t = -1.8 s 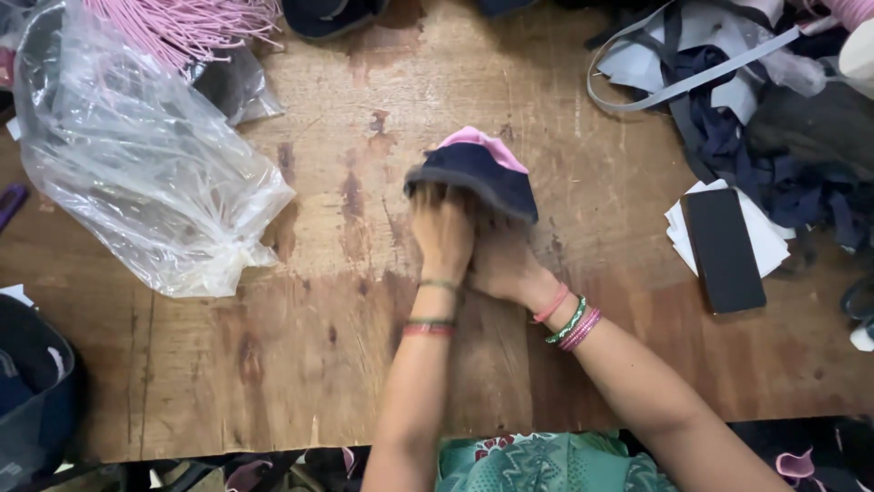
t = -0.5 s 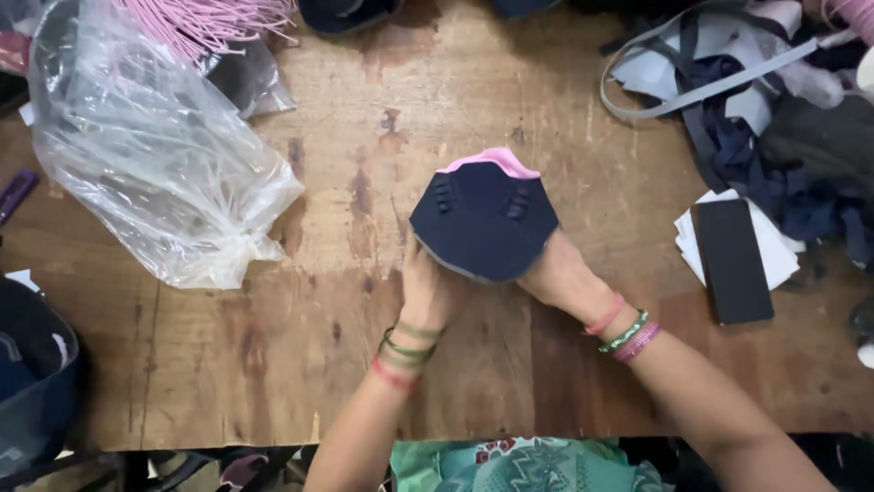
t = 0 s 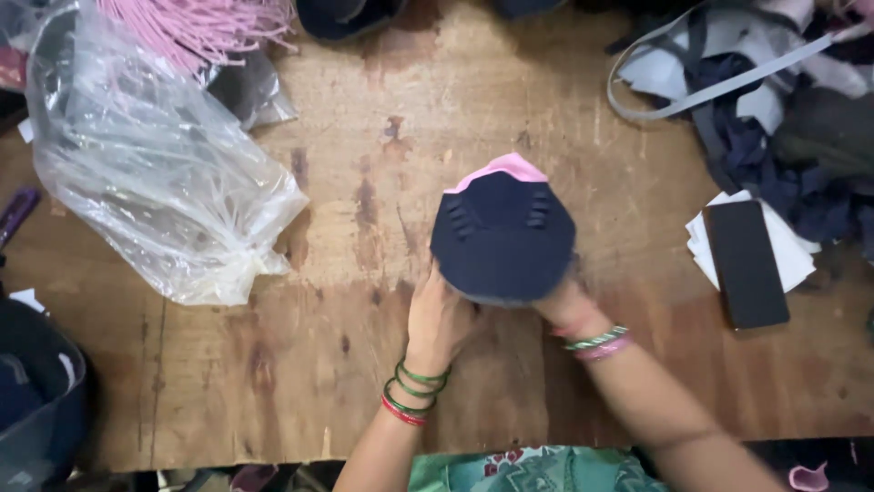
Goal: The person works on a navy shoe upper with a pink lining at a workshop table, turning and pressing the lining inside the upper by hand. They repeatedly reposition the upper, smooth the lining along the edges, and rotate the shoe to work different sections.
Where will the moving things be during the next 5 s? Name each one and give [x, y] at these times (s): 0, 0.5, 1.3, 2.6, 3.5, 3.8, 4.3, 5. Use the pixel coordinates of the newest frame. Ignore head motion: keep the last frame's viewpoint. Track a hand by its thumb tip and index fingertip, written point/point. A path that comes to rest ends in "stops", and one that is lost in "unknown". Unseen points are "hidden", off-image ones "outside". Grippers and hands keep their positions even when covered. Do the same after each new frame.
navy shoe upper with pink lining: [503, 232] [492, 170] [470, 146] [527, 167] [535, 160] [528, 156] [525, 200] [509, 185]
left hand: [486, 292]/[476, 246] [504, 214]/[500, 192] [461, 164]/[460, 151] [495, 196]/[489, 190] [487, 189]/[483, 190] [486, 200]/[482, 191] [503, 256]/[489, 220] [498, 272]/[485, 236]
right hand: [444, 273]/[443, 234] [491, 257]/[491, 228] [493, 212]/[492, 197] [510, 192]/[495, 171] [500, 189]/[496, 161] [496, 190]/[488, 167] [507, 264]/[500, 232] [463, 206]/[454, 191]

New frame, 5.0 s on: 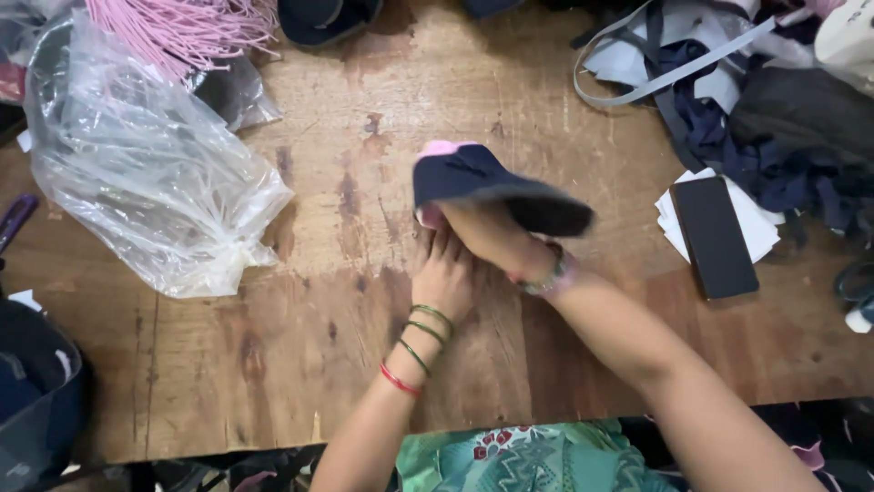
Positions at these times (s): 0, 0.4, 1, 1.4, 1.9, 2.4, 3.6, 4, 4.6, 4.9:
navy shoe upper with pink lining: [489, 180] [467, 167] [573, 272] [580, 308] [588, 336] [583, 345] [557, 291] [511, 284] [510, 282] [529, 248]
left hand: [485, 266]/[470, 232] [465, 256]/[463, 238] [482, 261]/[497, 249] [510, 270]/[514, 265] [535, 293]/[520, 304] [524, 281]/[522, 287] [511, 290]/[501, 261] [489, 264]/[486, 251] [466, 256]/[465, 244] [461, 286]/[477, 275]
right hand: [446, 203]/[437, 190] [438, 208]/[428, 190] [604, 195]/[545, 212] [538, 319]/[537, 267] [514, 337]/[498, 299] [519, 317]/[505, 292] [564, 248]/[548, 229] [513, 269]/[502, 229] [519, 263]/[510, 235] [559, 208]/[542, 211]

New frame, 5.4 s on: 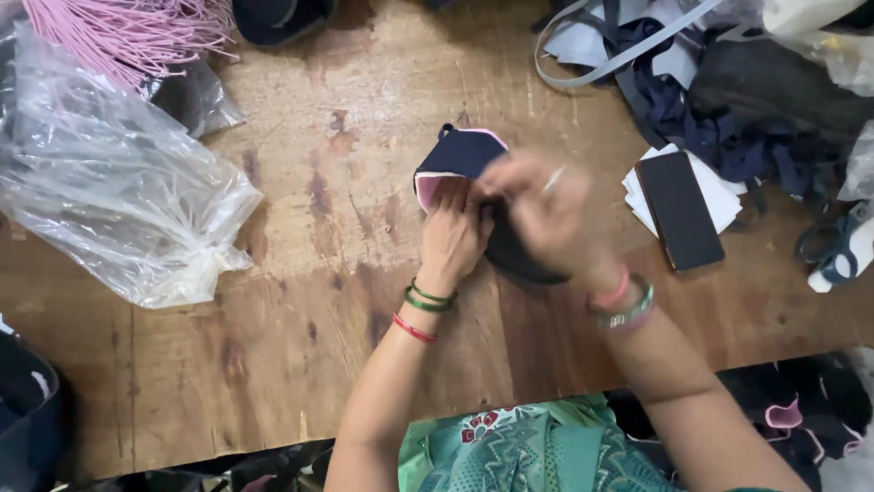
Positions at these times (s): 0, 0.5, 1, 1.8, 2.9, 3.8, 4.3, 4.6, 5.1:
navy shoe upper with pink lining: [467, 164] [507, 167] [503, 174] [514, 166] [495, 169] [412, 199] [409, 187] [409, 190] [420, 191]
left hand: [487, 213]/[476, 184] [468, 207]/[477, 194] [497, 242]/[479, 200] [503, 244]/[480, 204] [480, 275]/[467, 251] [428, 223]/[437, 202] [427, 201]/[444, 195] [424, 200]/[423, 178] [430, 211]/[431, 191]
right hand: [514, 180]/[491, 167] [498, 198]/[488, 181] [505, 218]/[490, 202] [512, 200]/[499, 179] [431, 200]/[434, 173] [442, 227]/[433, 202] [450, 201]/[436, 179] [455, 204]/[436, 192] [443, 212]/[431, 197]

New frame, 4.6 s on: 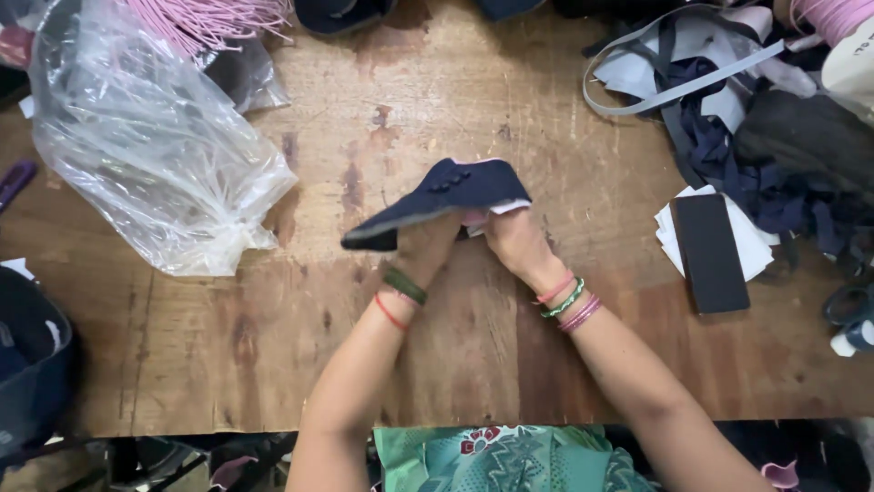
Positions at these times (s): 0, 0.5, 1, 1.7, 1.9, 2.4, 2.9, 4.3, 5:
navy shoe upper with pink lining: [444, 194] [455, 197] [440, 173] [434, 197] [426, 188] [464, 197] [474, 221] [451, 190] [475, 201]
left hand: [457, 206]/[459, 185] [462, 218]/[466, 198] [439, 190]/[451, 183] [491, 185]/[490, 157] [476, 142]/[467, 94] [518, 175]/[500, 130] [518, 170]/[512, 143] [481, 239]/[483, 230] [487, 247]/[488, 243]
right hand: [487, 214]/[470, 200] [475, 220]/[464, 205] [455, 215]/[453, 181] [431, 301]/[449, 230] [435, 310]/[451, 232] [483, 262]/[489, 246] [458, 285]/[478, 238] [483, 254]/[470, 226] [520, 243]/[497, 208]

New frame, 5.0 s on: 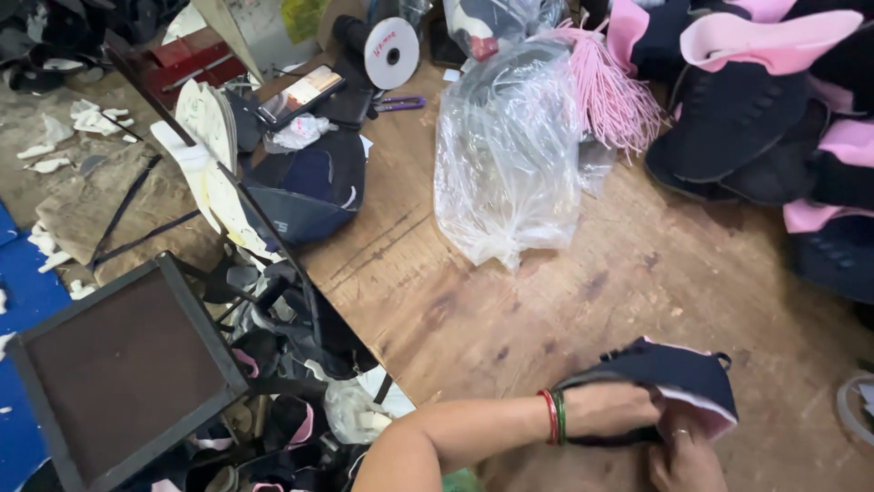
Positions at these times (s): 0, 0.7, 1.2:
left hand: [641, 418]/[640, 416] [643, 419]/[661, 409] [648, 423]/[675, 404]

